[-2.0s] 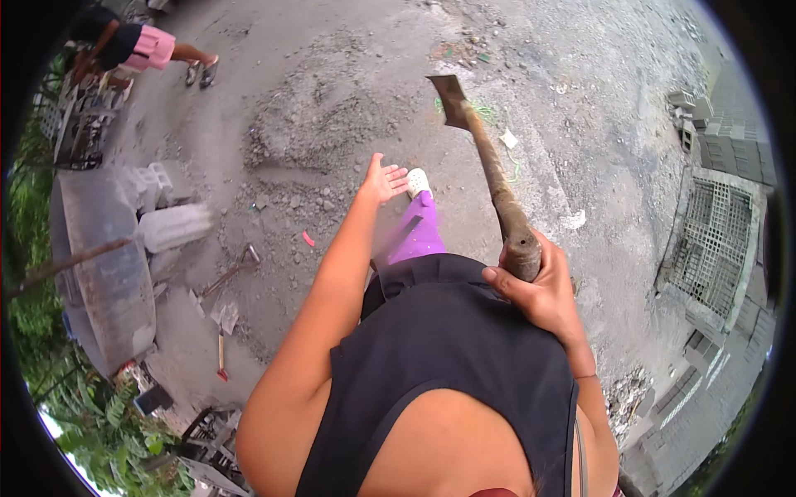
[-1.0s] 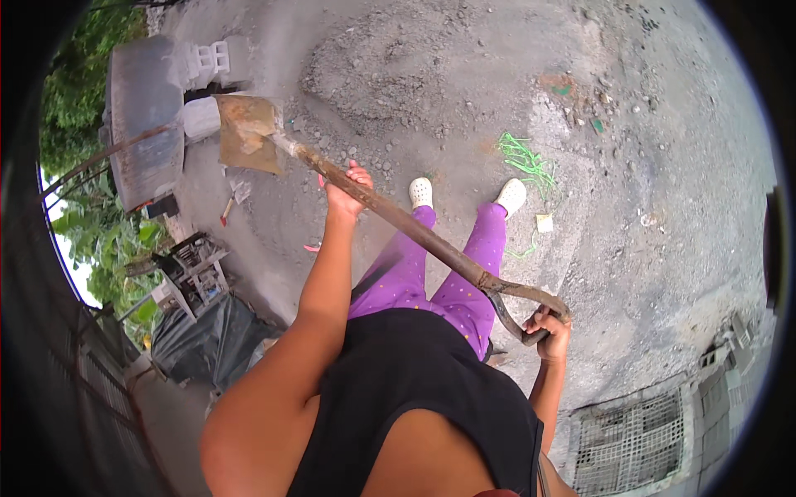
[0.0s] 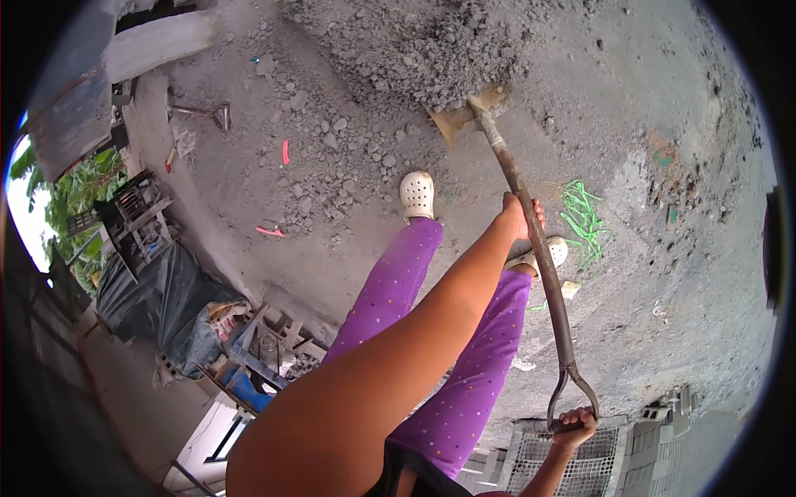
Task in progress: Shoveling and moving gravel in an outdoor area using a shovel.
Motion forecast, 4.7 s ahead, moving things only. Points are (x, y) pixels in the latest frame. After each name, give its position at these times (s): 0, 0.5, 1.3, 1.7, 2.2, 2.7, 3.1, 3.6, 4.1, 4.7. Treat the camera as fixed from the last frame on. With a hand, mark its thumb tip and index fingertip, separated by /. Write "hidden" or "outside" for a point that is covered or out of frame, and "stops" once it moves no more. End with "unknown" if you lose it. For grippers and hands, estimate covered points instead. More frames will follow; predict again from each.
long rusty D-handle shovel: (537, 236) (432, 280) (574, 311) (603, 205) (450, 306) (575, 328) (502, 220) (411, 265) (438, 354) (656, 308)
left hand: (525, 194)/(537, 200) (370, 163)/(363, 176) (564, 281)/(582, 300) (571, 141)/(585, 146) (299, 160)/(296, 183) (563, 287)/(577, 300) (471, 158)/(481, 160) (374, 184)/(367, 196) (299, 216)/(300, 235) (634, 245)/(654, 269)
right hand: (590, 411)/(588, 412) (538, 456)/(553, 452) outside (648, 406)/(641, 413) (578, 414)/(588, 412) (591, 491)/(587, 496) (590, 388)/(588, 397) (530, 430)/(537, 422) (585, 428)/(588, 416) outside

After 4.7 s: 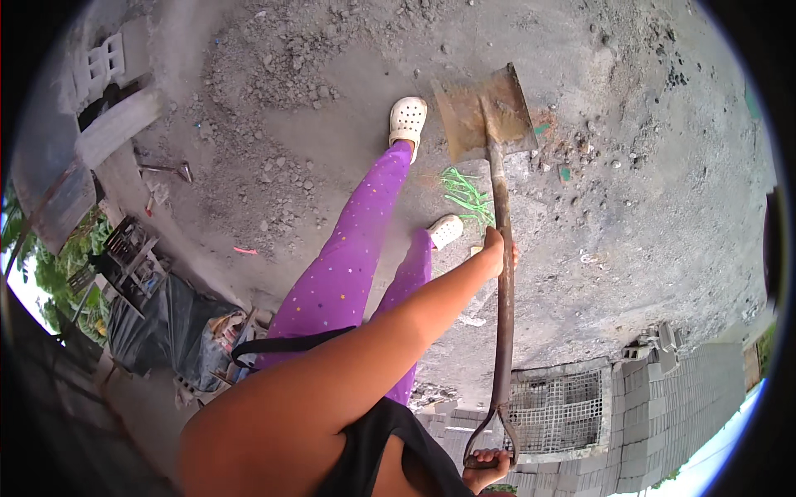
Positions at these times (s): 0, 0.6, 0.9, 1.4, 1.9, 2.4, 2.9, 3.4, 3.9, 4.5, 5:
long rusty D-handle shovel: (506, 273) (456, 85) (390, 105) (399, 215) (476, 164) (392, 48) (329, 205) (531, 208) (521, 64) (466, 122) (461, 68)
left hand: (491, 223)/(509, 240) (423, 40)/(438, 41) (342, 35)/(338, 42) (368, 160)/(379, 170) (450, 131)/(468, 135) (356, 13)/(356, 15) (247, 160)/(245, 173) (503, 170)/(532, 187) (457, 18)/(486, 23) (411, 95)/(427, 89) (417, 70)/(428, 54)
right hand: (506, 450)/(500, 454) (542, 257)/(534, 268) (538, 271)/(534, 278) (517, 371)/(515, 372) (578, 370)/(568, 380) (550, 187)/(546, 199) (555, 288)/(565, 284) (574, 419)/(564, 427) (631, 238)/(629, 247) (651, 258)/(651, 271) (702, 142)/(710, 167)

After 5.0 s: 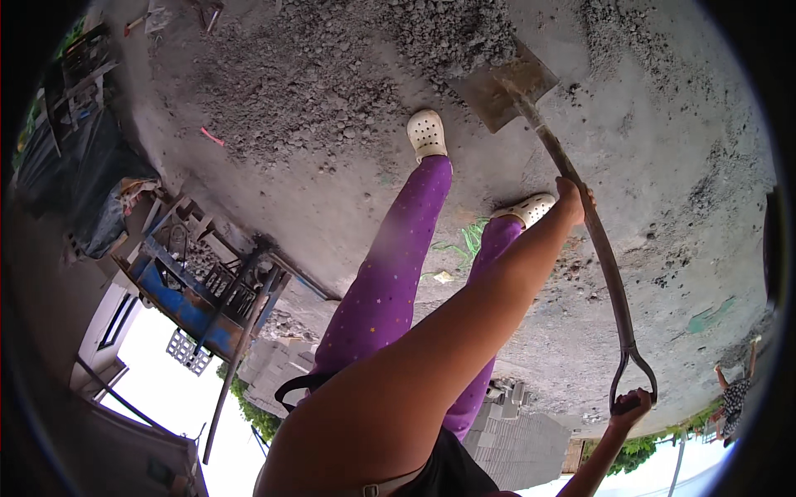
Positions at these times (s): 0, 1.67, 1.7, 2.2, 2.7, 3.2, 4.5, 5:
long rusty D-handle shovel: (595, 230) (538, 232) (520, 216) (416, 246) (609, 274) (645, 188) (612, 1) hidden
left hand: (558, 170)/(583, 183) (495, 162)/(509, 168) (470, 140)/(484, 146) (303, 154)/(308, 170) (594, 219)/(613, 246) (608, 115)/(629, 138) outside unknown
right hand: (643, 387)/(637, 397) (606, 371)/(607, 379) (603, 350)/(604, 357) (560, 325)/(570, 324) (580, 446)/(576, 451) (657, 368)/(654, 377) unknown

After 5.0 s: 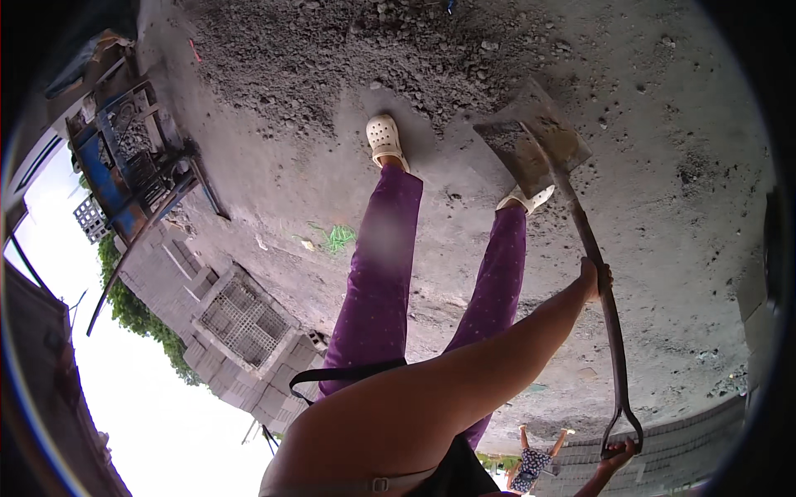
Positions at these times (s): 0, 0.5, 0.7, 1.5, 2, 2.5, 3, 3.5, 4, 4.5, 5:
long rusty D-handle shovel: (604, 286) (528, 253) (478, 229) (528, 238) (553, 194) (424, 202) (260, 194) (468, 263) (503, 298) (416, 208) (374, 248)
left hand: (584, 251)/(605, 262) (516, 207)/(530, 225) (469, 190)/(479, 201) (523, 202)/(533, 214) (530, 153)/(547, 159) (423, 157)/(425, 164) (213, 113)/(208, 134) (460, 203)/(472, 215) (498, 263)/(508, 275) (416, 120)/(418, 124) (323, 120)/(315, 142)
right hand: (630, 435)/(627, 442) (550, 412)/(546, 417) (533, 403)/(528, 410) (563, 425)/(561, 431) (619, 367)/(619, 376) (478, 393)/(476, 396) (395, 345)/(407, 346) (483, 427)/(483, 432) (493, 451)/(493, 455) (432, 366)/(432, 370) (454, 355)/(468, 351)

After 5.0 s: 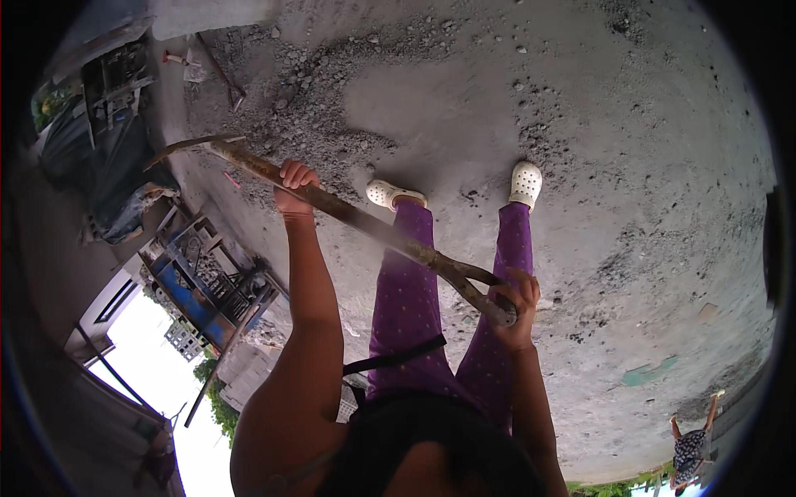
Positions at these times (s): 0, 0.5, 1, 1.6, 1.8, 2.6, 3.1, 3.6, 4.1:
long rusty D-handle shovel: (345, 212) (569, 210) (497, 65) (212, 159) (201, 178) (138, 396) outside (595, 435) (630, 449)
left hand: (289, 158)/(287, 170) (543, 170)/(561, 177) (446, 59)/(456, 50) (241, 114)/(233, 119) (224, 148)/(229, 143) (169, 160)/(188, 147) (211, 86)/(237, 87) (446, 8)/(481, 50) (695, 27)/(702, 70)
right hand: (490, 302)/(499, 289) (642, 397)/(636, 410) unknown

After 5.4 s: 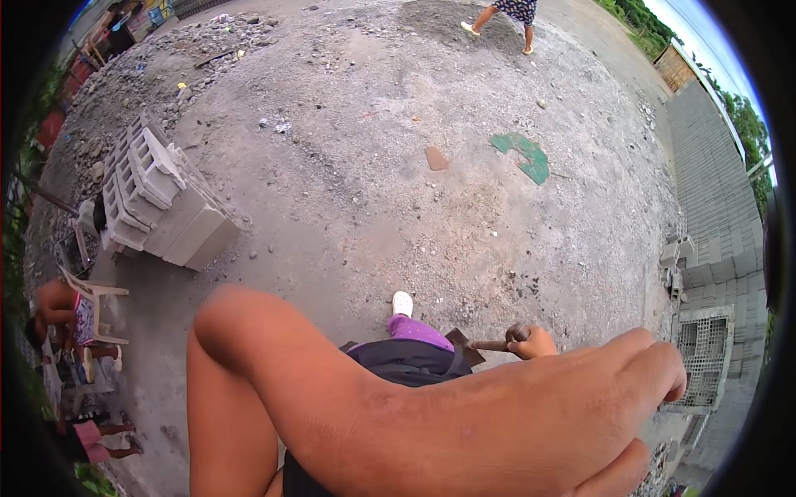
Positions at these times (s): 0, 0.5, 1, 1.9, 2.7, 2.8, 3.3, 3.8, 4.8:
long rusty D-handle shovel: (485, 347) (507, 260) (469, 302) (446, 343) (441, 342) (441, 341) (447, 310) (463, 175) (466, 34)
left hand: (610, 444)/(641, 400) (646, 185)/(631, 162) (408, 102)/(454, 62) (274, 231)/(307, 222) (101, 320)/(140, 352) (108, 324)/(149, 352) (151, 235)/(194, 240) (313, 57)/(330, 73) outside
right hand: (513, 343)/(520, 336) (509, 264)/(513, 261) (461, 275)/(466, 268) (469, 338)/(470, 345) (456, 328)/(461, 338) (457, 330)/(462, 337) (456, 278)/(461, 285) (492, 194)/(490, 204) (515, 25)/(514, 27)

